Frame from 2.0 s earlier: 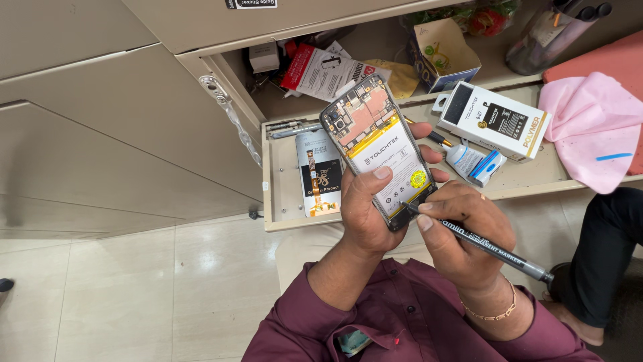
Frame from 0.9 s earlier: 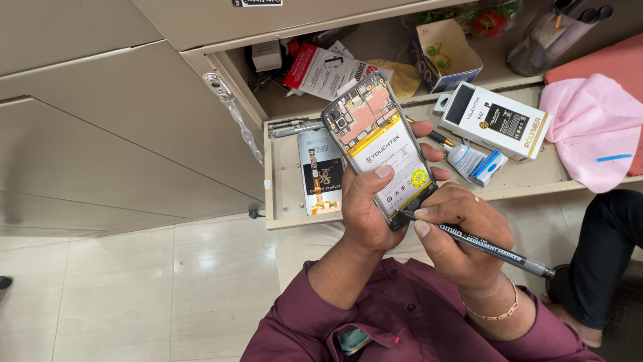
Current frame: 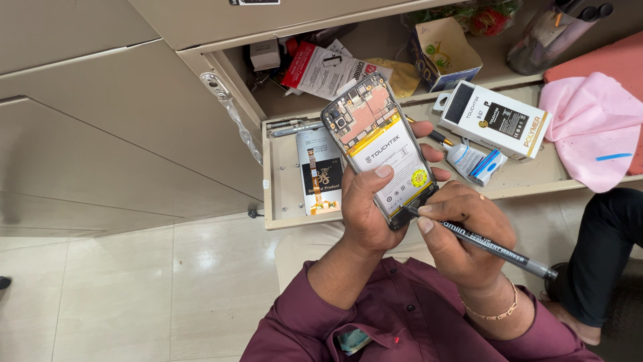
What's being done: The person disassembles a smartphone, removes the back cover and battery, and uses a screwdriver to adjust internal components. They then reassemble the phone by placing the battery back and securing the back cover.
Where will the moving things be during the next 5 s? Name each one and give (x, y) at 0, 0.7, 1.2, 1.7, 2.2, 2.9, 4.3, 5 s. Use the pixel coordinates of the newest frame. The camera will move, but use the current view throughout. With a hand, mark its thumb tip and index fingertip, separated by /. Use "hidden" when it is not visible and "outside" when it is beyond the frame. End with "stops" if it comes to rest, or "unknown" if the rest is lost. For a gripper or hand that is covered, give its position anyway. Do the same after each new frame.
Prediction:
opened smartphone with white battery: (379, 151) (380, 151) (379, 151) (380, 151) (380, 152) (379, 153) (282, 163) (312, 166)
left hand: (383, 169)/(403, 123) (382, 168)/(402, 121) (381, 168)/(401, 121) (383, 168)/(403, 121) (383, 169)/(402, 123) (383, 169)/(400, 121) (277, 169)/(283, 127) (298, 170)/(316, 135)
right hand: (421, 216)/(431, 212) (428, 214)/(437, 208) (427, 213)/(437, 208) (429, 211)/(438, 205) (430, 208)/(440, 204) (435, 202)/(442, 199) (422, 139)/(431, 132) (388, 187)/(382, 132)

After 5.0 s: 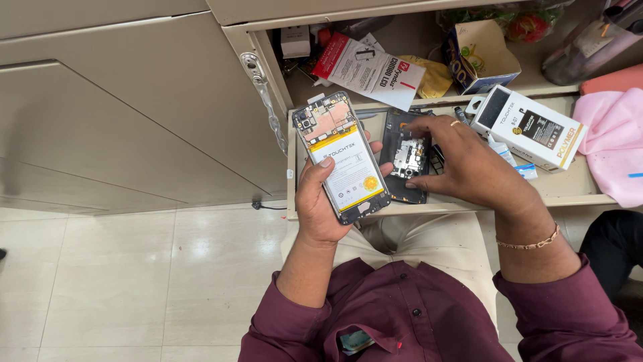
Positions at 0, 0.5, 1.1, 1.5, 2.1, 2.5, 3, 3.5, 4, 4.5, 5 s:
opened smartphone with white battery: (342, 158) (340, 158) (356, 156) (383, 168) (362, 163) (364, 163) (360, 162) (341, 161) (349, 164) (351, 163) (364, 168)
black motherboard cover plate: (408, 158) (435, 123) (453, 136) (458, 142) (471, 136) (411, 124) hidden hidden hidden hidden (434, 131)
left hand: (329, 161)/(347, 126) (329, 160)/(346, 126) (336, 152)/(356, 125) (373, 159)/(378, 129) (347, 154)/(346, 125) (351, 154)/(350, 126) (345, 155)/(344, 125) (319, 157)/(320, 121) (330, 158)/(332, 126) (333, 157)/(335, 125) (351, 162)/(352, 132)
right hand: (413, 186)/(414, 129) (460, 124)/(448, 119) (463, 130)/(462, 118) (475, 120)/(478, 100) (476, 116)/(473, 111) (405, 129)/(405, 121) (392, 134)/(396, 126) (391, 130)/(395, 129) (399, 122)/(392, 125) (400, 113)/(389, 115) (456, 111)/(447, 100)

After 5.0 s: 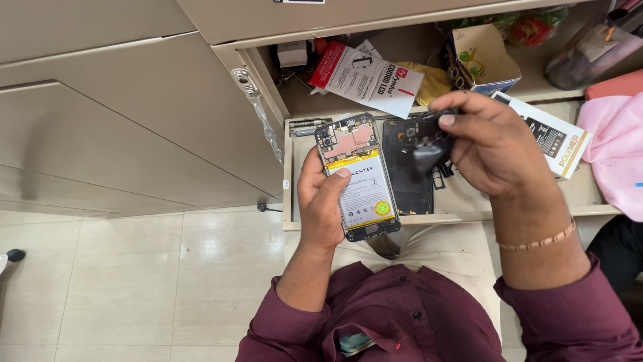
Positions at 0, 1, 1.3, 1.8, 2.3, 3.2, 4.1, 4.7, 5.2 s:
opened smartphone with white battery: (358, 177) (381, 193) (382, 199) (384, 206) (385, 211) (384, 205) (364, 194) stops
black motherboard cover plate: (429, 139) (387, 168) (387, 171) (388, 175) (389, 182) (385, 174) (352, 161) (354, 163) (359, 164)
black and orange screwdriver: hidden hidden (446, 133) (446, 133) (446, 133) (446, 133) (446, 133) (450, 139) (456, 120)
left hand: (345, 171)/(345, 142) (373, 188)/(379, 149) (357, 180)/(378, 156) (369, 173)/(382, 171) (385, 177)/(390, 171) (384, 169)/(386, 165) (346, 159)/(350, 154) (349, 159)/(353, 153) (353, 159)/(359, 153)
right hand: (451, 118)/(442, 108) (410, 156)/(413, 143) (409, 161)/(415, 154) (399, 169)/(424, 143) (403, 167)/(403, 171) (415, 161)/(409, 152) (510, 143)/(515, 131) (472, 146)/(455, 133) (463, 133)/(463, 109)

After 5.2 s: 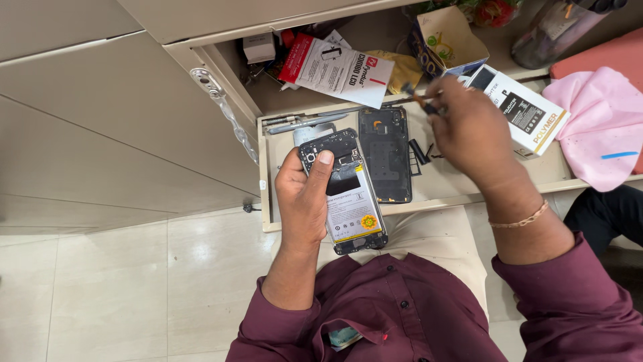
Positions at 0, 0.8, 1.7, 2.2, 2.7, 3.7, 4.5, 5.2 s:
opened smartphone with white battery: (343, 191) (348, 194) (348, 193) (349, 194) (354, 193) (378, 198) stops
black motherboard cover plate: (333, 158) (342, 162) (342, 160) (343, 161) (349, 161) (374, 165) stops
black and orange screwdriver: (427, 107) (415, 105) (407, 140) (402, 143) (405, 163) (404, 176) (412, 148) (442, 125)
left hand: (326, 154)/(332, 147) (337, 155)/(342, 152) (337, 154)/(343, 152) (339, 153)/(343, 152) (349, 156)/(351, 152) (369, 158)/(371, 162) (370, 158)/(375, 161) (367, 152)/(376, 155)
right hand: (436, 119)/(434, 95) (415, 117)/(432, 66) (398, 151)/(408, 148) (394, 150)/(401, 144) (387, 167)/(389, 160) (400, 179)/(388, 166) (385, 171)/(388, 137) (445, 138)/(435, 86)

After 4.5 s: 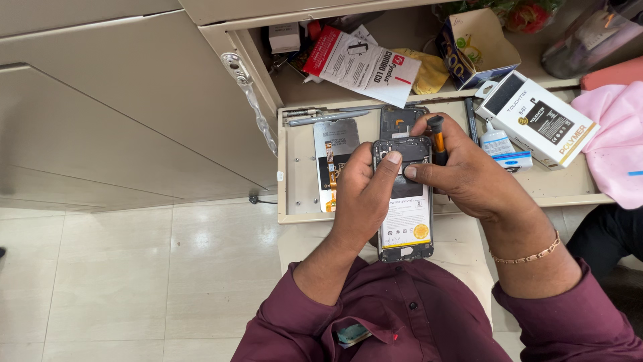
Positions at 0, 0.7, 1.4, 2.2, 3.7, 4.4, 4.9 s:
opened smartphone with white battery: (404, 199) (400, 199) (400, 200) (401, 204) (398, 203) (389, 191) (385, 190)
black motherboard cover plate: (403, 164) (400, 163) (398, 165) (402, 167) (399, 165) (377, 154) (375, 155)
black and orange screwdriver: (439, 149) (471, 128) (444, 139) (432, 168) (429, 165) (477, 92) (417, 117)
left hand: (394, 157)/(398, 160) (391, 150)/(398, 154) (392, 152)/(396, 155) (394, 155)/(400, 158) (393, 154)/(397, 158) (366, 149)/(372, 141) (365, 149)/(368, 139)
right hand: (407, 171)/(413, 137) (472, 141)/(465, 88) (416, 160)/(487, 111) (420, 178)/(472, 139) (430, 180)/(478, 158) (460, 103)/(462, 80) (419, 125)/(428, 122)

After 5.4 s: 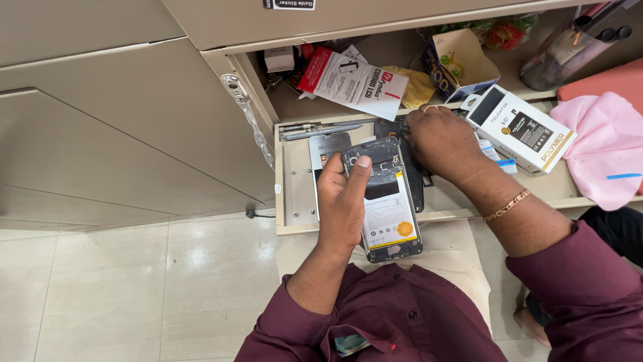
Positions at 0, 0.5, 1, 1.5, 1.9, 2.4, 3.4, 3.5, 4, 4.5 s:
black and orange screwdriver: (406, 132) (423, 120) (430, 135) (435, 136) (429, 158) (426, 158) (449, 120) (449, 121) (423, 142) (425, 136)
left hand: (365, 161)/(370, 156) (373, 162)/(379, 159) (376, 161)/(380, 161) (379, 162)/(382, 161) (377, 162)/(381, 161) (375, 161)/(380, 159) stops
right hand: (412, 136)/(418, 128) (409, 133)/(409, 128) (410, 149)/(409, 149) (410, 150)/(407, 144) (409, 147)/(396, 143) (407, 143)/(394, 140) (430, 132)/(497, 91) (429, 135)/(493, 100) (421, 149)/(450, 137) (408, 150)/(459, 116)

